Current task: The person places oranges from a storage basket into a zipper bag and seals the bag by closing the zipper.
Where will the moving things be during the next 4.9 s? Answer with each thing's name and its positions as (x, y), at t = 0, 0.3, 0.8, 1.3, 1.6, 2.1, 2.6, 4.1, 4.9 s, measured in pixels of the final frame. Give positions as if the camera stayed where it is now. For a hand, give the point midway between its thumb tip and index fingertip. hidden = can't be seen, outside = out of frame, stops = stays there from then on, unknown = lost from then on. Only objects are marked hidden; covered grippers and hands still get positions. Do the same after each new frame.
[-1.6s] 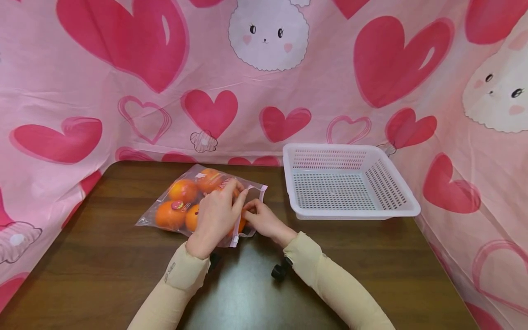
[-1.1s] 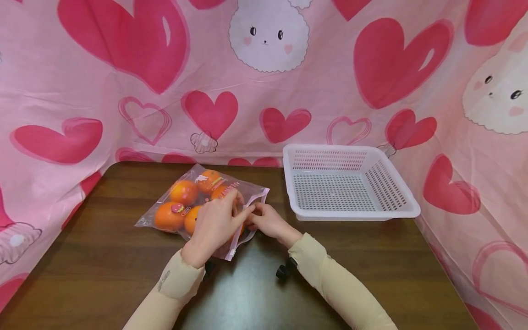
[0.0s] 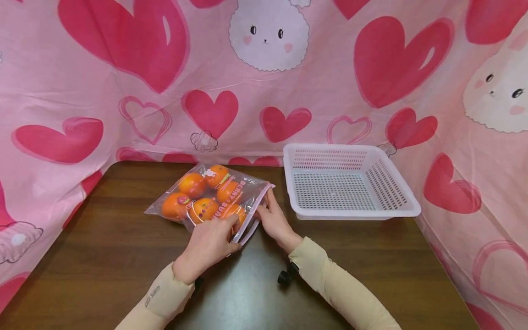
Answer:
clear zipper bag of oranges: (214, 199) (225, 195) (233, 193) stops
left hand: (237, 242) (228, 239) (206, 227) (203, 238) (205, 241) (206, 238) (202, 239) stops
right hand: (258, 192) (265, 203) (262, 224) (237, 249) (222, 254) (207, 245) (216, 239) (230, 230) (241, 228)

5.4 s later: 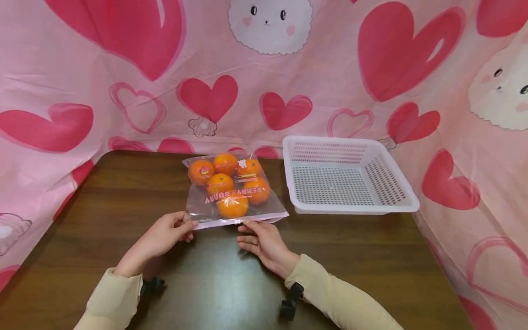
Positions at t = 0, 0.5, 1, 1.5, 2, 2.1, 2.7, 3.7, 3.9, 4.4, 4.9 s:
clear zipper bag of oranges: (230, 187) (220, 184) (221, 184) (223, 185) (214, 182) (213, 182) (218, 182) (221, 198) (221, 201) (223, 208) (223, 207)
left hand: (190, 229) (181, 210) (196, 206) (202, 210) (188, 205) (186, 205) (176, 210) (225, 259) (238, 265) (244, 261) (195, 183)
right hand: (244, 223) (243, 225) (227, 224) (214, 222) (237, 216) (244, 214) (262, 208) (260, 207) (259, 210) (263, 217) (253, 244)

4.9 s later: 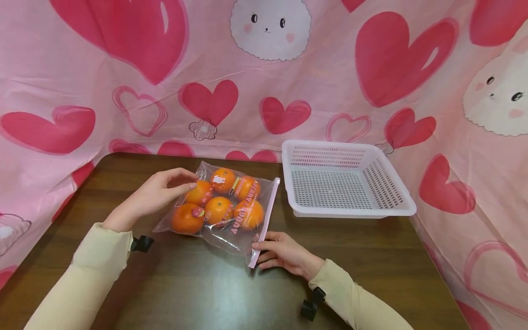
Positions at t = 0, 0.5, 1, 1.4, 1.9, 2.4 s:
clear zipper bag of oranges: (223, 210) (222, 210) (217, 205) (215, 199) (218, 202) hidden
left hand: (195, 185) (199, 189) (188, 199) (183, 215) (185, 211) unknown
right hand: (252, 246) (246, 263) (263, 231) (266, 191) (251, 213) unknown

